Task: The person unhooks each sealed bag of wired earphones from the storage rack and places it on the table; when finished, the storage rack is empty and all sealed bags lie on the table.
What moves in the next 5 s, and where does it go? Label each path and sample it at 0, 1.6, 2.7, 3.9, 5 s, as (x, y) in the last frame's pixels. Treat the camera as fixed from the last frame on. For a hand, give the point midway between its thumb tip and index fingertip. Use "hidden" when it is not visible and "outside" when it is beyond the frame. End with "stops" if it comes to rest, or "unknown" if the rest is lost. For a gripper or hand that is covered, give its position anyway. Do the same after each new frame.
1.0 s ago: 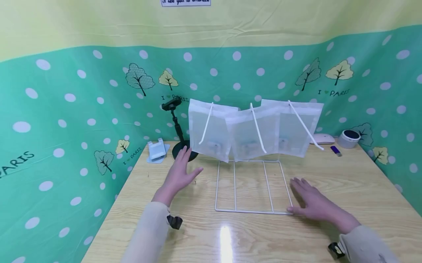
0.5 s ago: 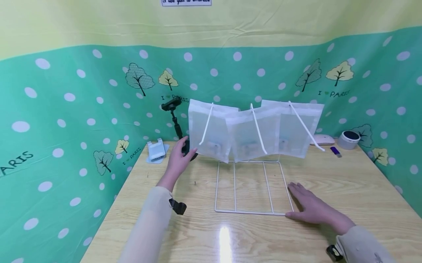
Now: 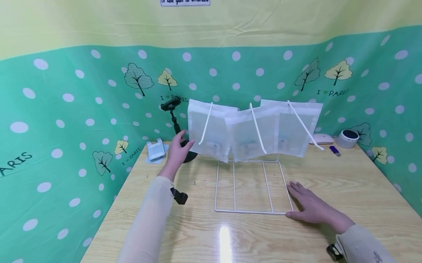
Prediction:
white sealed earphone bag: (210, 131) (211, 132) (210, 132) (208, 134) (203, 146)
left hand: (186, 135) (191, 139) (192, 141) (190, 142) (184, 155)

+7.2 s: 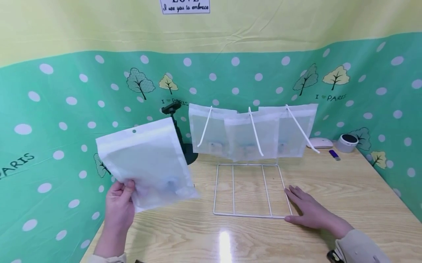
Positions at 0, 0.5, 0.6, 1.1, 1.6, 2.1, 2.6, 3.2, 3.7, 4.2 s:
white sealed earphone bag: (148, 165) (168, 181) (171, 182) (188, 189) (189, 193) (195, 195) stops
left hand: (129, 180) (147, 184) (153, 185) (168, 188) (171, 192) (172, 192) (173, 195) (182, 171) (190, 151) (191, 139)

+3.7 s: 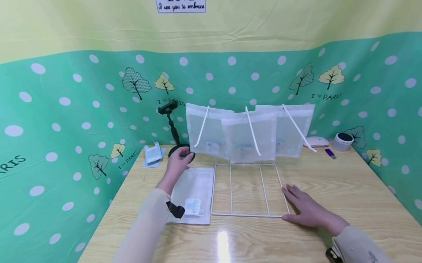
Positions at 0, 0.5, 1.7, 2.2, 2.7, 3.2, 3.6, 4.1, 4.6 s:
white sealed earphone bag: (208, 131) (208, 131) (207, 133) (206, 133) (205, 134) (203, 138) (201, 141) (200, 146) (198, 155)
left hand: (188, 151) (188, 139) (192, 147) (192, 148) (189, 150) (185, 156) (184, 162) (183, 166) (179, 176)

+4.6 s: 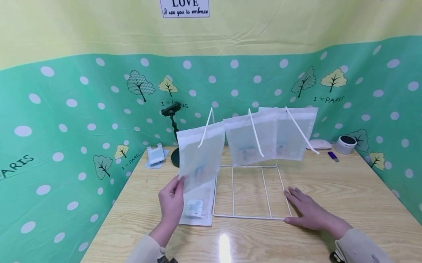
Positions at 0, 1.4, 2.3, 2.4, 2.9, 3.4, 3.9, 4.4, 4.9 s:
white sealed earphone bag: (200, 156) (150, 161) (143, 197) stops
left hand: (182, 177) (122, 174) (116, 200) (117, 200) (121, 201) (123, 201) (180, 190) (215, 204) (218, 205)

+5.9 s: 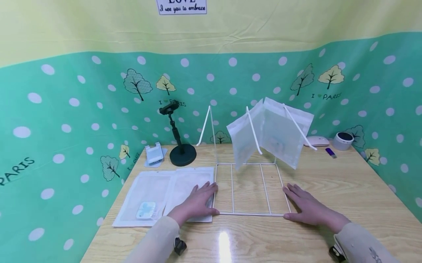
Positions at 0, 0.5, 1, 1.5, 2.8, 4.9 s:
white sealed earphone bag: (286, 133) (286, 133) (286, 133) (287, 135) (294, 143) hidden

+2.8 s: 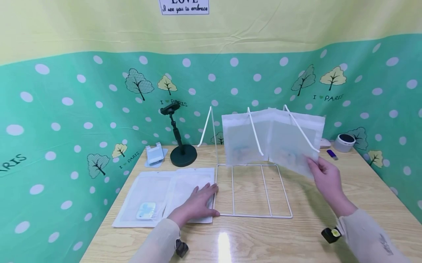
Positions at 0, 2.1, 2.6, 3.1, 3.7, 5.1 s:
white sealed earphone bag: (296, 144) hidden hidden hidden (314, 192) (307, 192)

